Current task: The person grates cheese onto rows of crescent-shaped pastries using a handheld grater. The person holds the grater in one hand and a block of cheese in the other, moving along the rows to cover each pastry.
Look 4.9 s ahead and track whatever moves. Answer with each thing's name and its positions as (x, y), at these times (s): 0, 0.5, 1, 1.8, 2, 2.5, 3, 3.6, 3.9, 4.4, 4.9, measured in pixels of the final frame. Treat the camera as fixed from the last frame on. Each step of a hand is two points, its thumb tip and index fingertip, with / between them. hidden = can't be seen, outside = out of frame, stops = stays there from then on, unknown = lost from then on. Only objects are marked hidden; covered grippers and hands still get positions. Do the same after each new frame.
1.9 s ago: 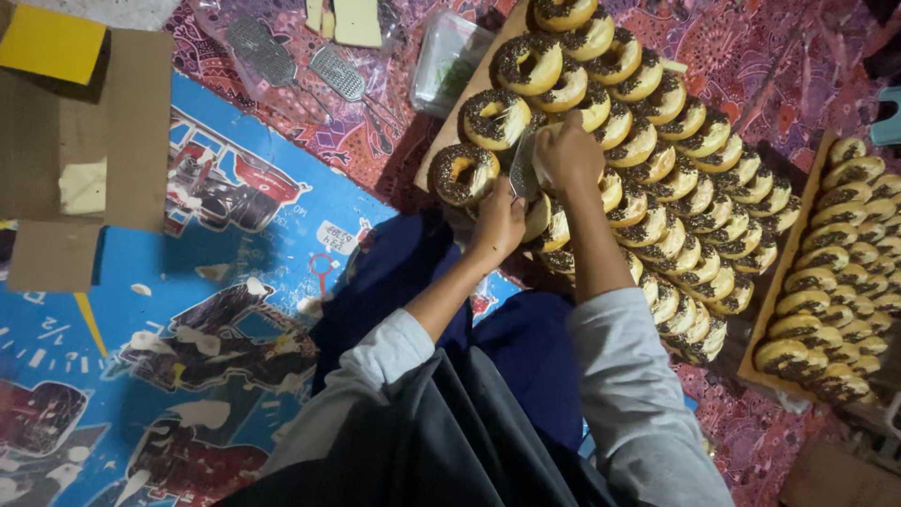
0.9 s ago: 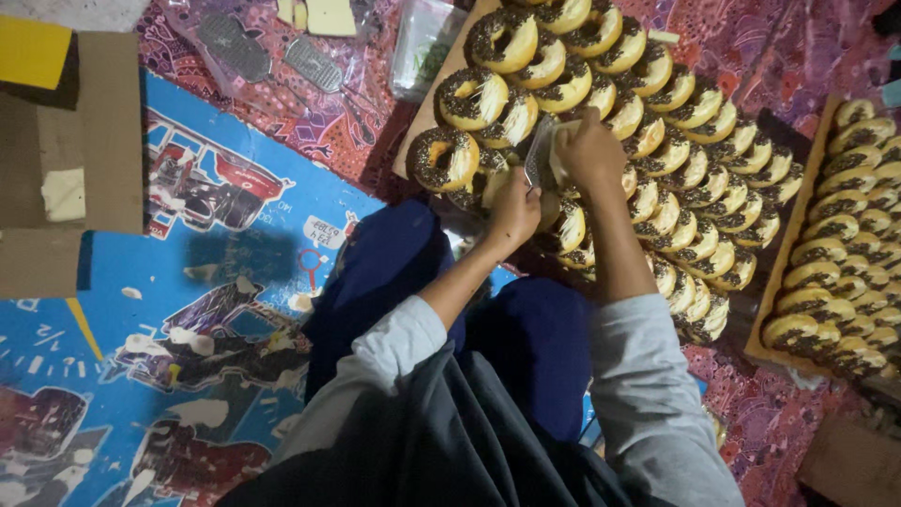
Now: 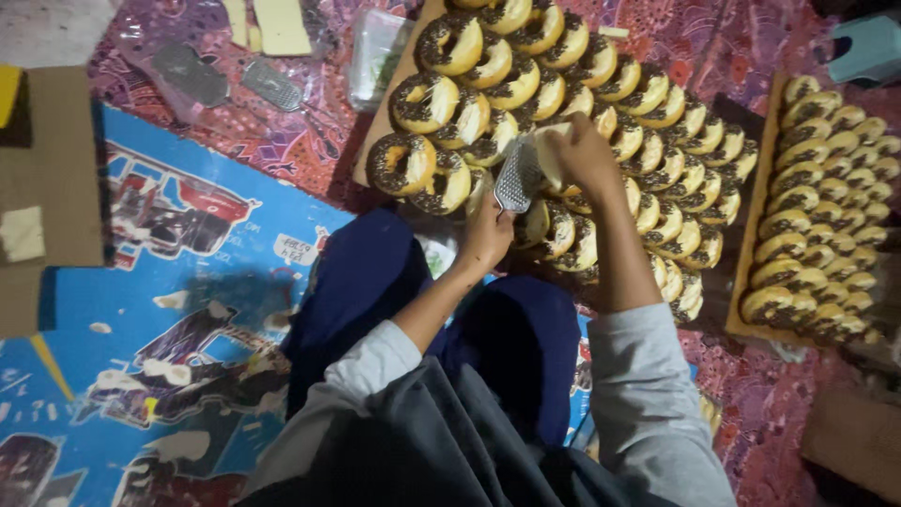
metal handheld grater: (517, 175) (520, 173) (518, 204) (542, 189) (538, 215) (576, 187) (566, 200) (583, 213) (590, 203) (586, 239) (502, 217)
pale yellow cheese block: (550, 152) (538, 154) (564, 148) (556, 166) (558, 160) (602, 193) (581, 183) (629, 191) (610, 206) (601, 191) (535, 261)
left hand: (506, 210)/(501, 197) (518, 208)/(511, 200) (505, 241)/(496, 232) (539, 220)/(529, 209) (524, 250)/(515, 235) (567, 221)/(558, 212) (562, 230)/(554, 218) (567, 247)/(559, 233) (585, 236)/(576, 229) (569, 270)/(563, 240) (528, 270)/(524, 261)
right hand: (553, 133)/(568, 132) (539, 135)/(559, 131) (565, 130)/(577, 126) (559, 144)/(581, 140) (565, 140)/(587, 134) (603, 173)/(622, 168) (590, 158)/(610, 156) (632, 174)/(646, 168) (616, 188)/(635, 181) (609, 174)/(629, 170) (554, 234)/(554, 222)

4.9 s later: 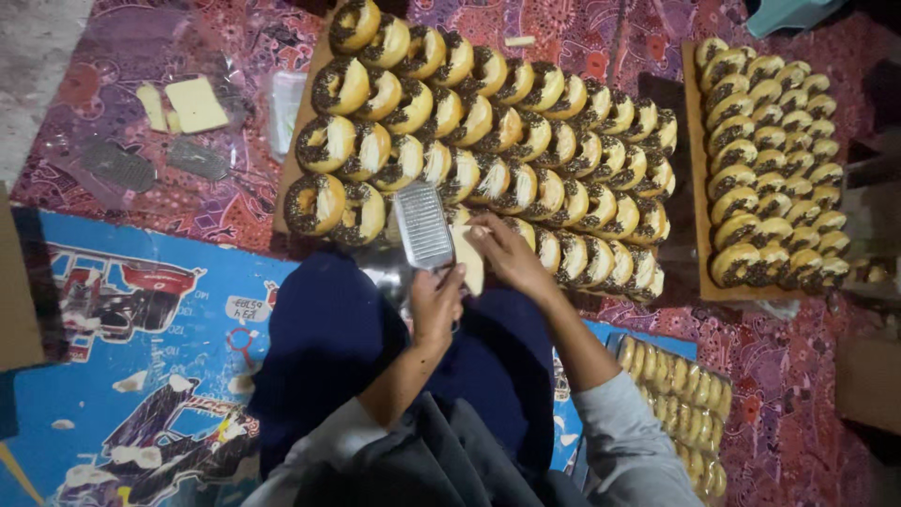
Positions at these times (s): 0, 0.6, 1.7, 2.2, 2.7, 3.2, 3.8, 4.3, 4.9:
metal handheld grater: (424, 225) (350, 240) (350, 239) (342, 237) (355, 232) (381, 218) (449, 259) (545, 205) (563, 204)
pale yellow cheese block: (469, 258) (404, 270) (401, 271) (397, 266) (406, 264) (433, 258) (500, 301) (597, 222) (589, 198)
left hand: (461, 267)/(458, 261) (394, 281)/(385, 268) (393, 279)/(384, 266) (387, 275)/(378, 263) (397, 271)/(390, 263) (423, 268)/(412, 256) (436, 309)/(448, 312) (535, 239)/(539, 244) (561, 245)/(560, 242)
right hand: (480, 228)/(481, 218) (497, 168)/(483, 164) (501, 172)/(481, 161) (486, 171)/(476, 162) (480, 169)/(478, 159) (478, 190)/(467, 192) (511, 295)/(498, 287) (604, 223)/(609, 207) (588, 195)/(604, 179)

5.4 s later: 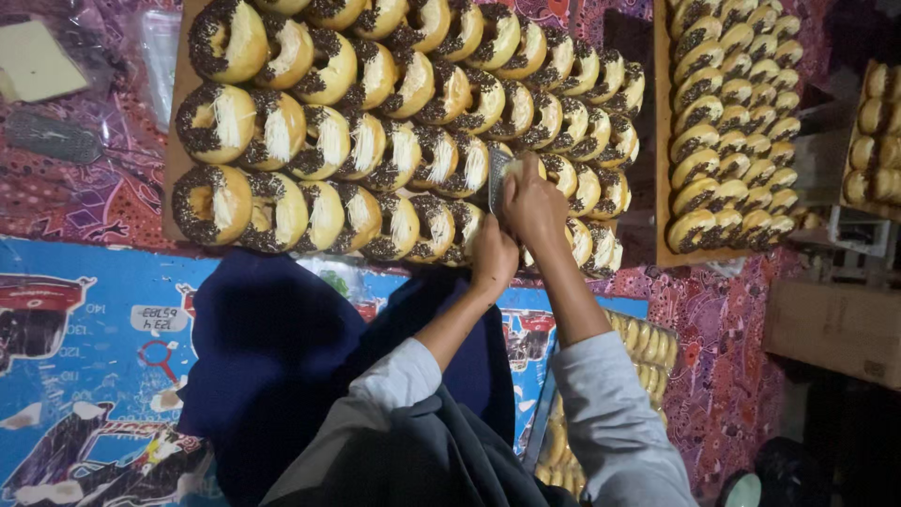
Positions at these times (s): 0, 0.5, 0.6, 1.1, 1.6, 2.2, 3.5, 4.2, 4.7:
metal handheld grater: (498, 180) (490, 207) (493, 222) (513, 203) (514, 216) (537, 197) (557, 194) (552, 232) (585, 197)
pale yellow cheese block: (515, 176) (502, 162) (503, 164) (545, 188) (531, 177) (567, 188) (577, 183) (591, 171) (610, 185)
left hand: (501, 231)/(500, 228) (496, 243)/(491, 247) (493, 262)/(487, 263) (513, 242)/(513, 241) (515, 251)/(510, 254) (542, 234)/(538, 240) (560, 229)/(558, 221) (545, 270)/(549, 273) (585, 231)/(583, 233)
right hand: (511, 176)/(529, 158) (506, 164)/(516, 145) (505, 160)/(516, 142) (544, 185)/(558, 162) (529, 172)/(537, 156) (565, 184)/(584, 164) (574, 182)/(590, 163) (590, 168)/(603, 156) (606, 182)/(626, 180)

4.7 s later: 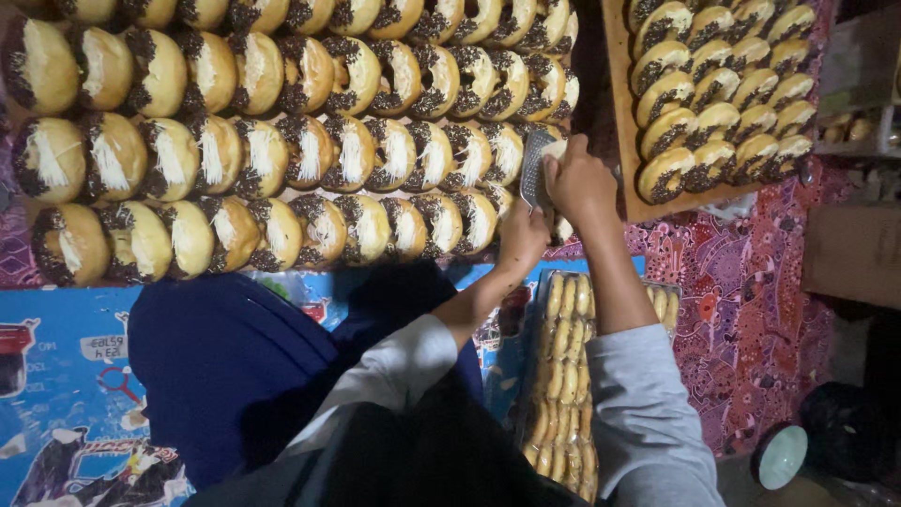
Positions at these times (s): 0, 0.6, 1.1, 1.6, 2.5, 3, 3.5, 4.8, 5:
metal handheld grater: (535, 169) (523, 218) (555, 177) (557, 170) (513, 254) (268, 187) outside (103, 116) (129, 82)
pale yellow cheese block: (553, 158) (540, 142) (588, 153) (571, 149) (584, 154) (414, 108) outside (107, 43) (116, 63)
left hand: (538, 210)/(537, 211) (523, 259)/(515, 262) (554, 214)/(548, 218) (560, 207)/(553, 212) (495, 295)/(499, 298) (288, 250)/(298, 245) (58, 158)/(84, 162) (143, 169)/(151, 165) (169, 135)/(174, 129)
right hand: (547, 155)/(573, 149) (538, 140)/(563, 133) (585, 144)/(606, 143) (568, 145)/(589, 145) (585, 143)/(591, 149) (412, 94)/(408, 92) outside (56, 24)/outside (83, 57)/(126, 27)

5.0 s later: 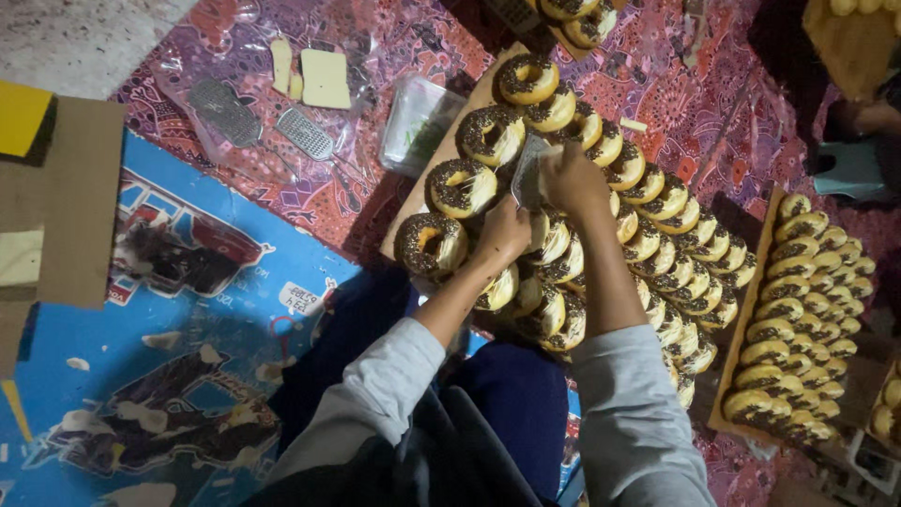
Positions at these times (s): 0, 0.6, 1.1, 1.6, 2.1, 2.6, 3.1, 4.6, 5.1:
metal handheld grater: (528, 172) (515, 215) (554, 189) (538, 222) (568, 205) (554, 234) (585, 227) (607, 237) (600, 236)
pale yellow cheese block: (549, 166) (544, 161) (575, 184) (560, 183) (591, 204) (575, 199) (631, 213) (637, 237) (611, 235)
left hand: (523, 208)/(519, 205) (508, 250)/(507, 239) (548, 226)/(544, 223) (530, 259)/(524, 257) (564, 238)/(559, 238) (547, 271)/(538, 270) (573, 263)/(569, 256) (600, 268)/(593, 270) (594, 268)/(588, 267)
right hand: (547, 157)/(567, 155) (544, 144)/(562, 146) (571, 178)/(592, 173) (564, 168)/(580, 163) (589, 189)/(603, 187) (578, 180)/(598, 187) (637, 194)/(637, 202) (646, 216)/(652, 227) (619, 215)/(623, 216)

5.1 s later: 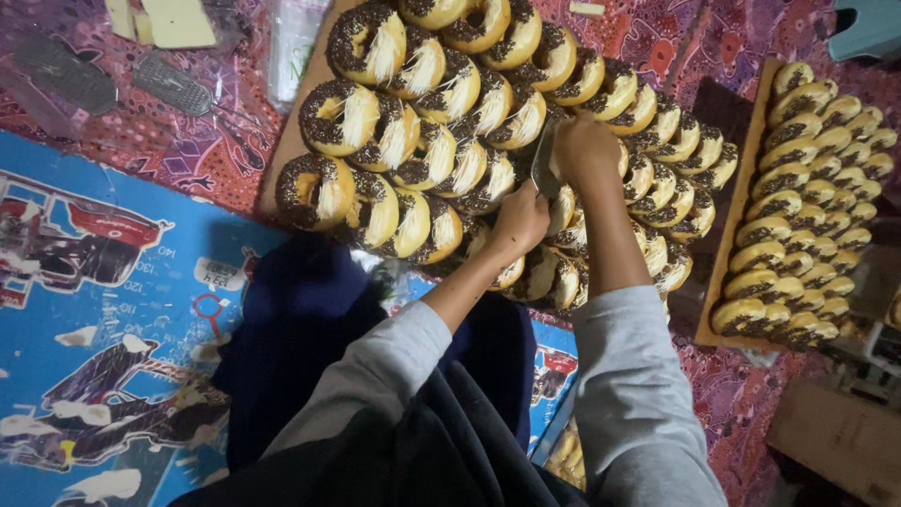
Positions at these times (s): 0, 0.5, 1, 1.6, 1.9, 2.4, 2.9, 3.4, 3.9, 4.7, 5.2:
metal handheld grater: (545, 158) (530, 203) (567, 160) (572, 165) (564, 170) (560, 212) (591, 184) (579, 238) (611, 191) (591, 238) (622, 204)
pale yellow cheese block: (559, 155) (594, 158) (589, 194) (595, 172) (583, 159) (623, 166) (608, 178) (621, 175) (637, 194) (636, 186) (644, 204)
left hand: (540, 196)/(536, 195) (521, 240)/(518, 240) (570, 206)/(565, 204) (562, 210)/(558, 213) (557, 214)/(554, 214) (541, 253)/(544, 251) (581, 221)/(585, 207) (564, 271)/(562, 266) (600, 230)/(597, 235) (575, 270)/(577, 274) (610, 240)/(605, 238)
right hand: (565, 130)/(573, 129) (605, 123)/(586, 145) (596, 189)/(580, 203) (595, 168)/(606, 188) (584, 150)/(594, 171) (630, 155)/(626, 175) (611, 172)/(616, 191) (626, 162)/(621, 189) (645, 187)/(643, 209) (646, 171)/(634, 197) (651, 200)/(647, 222)

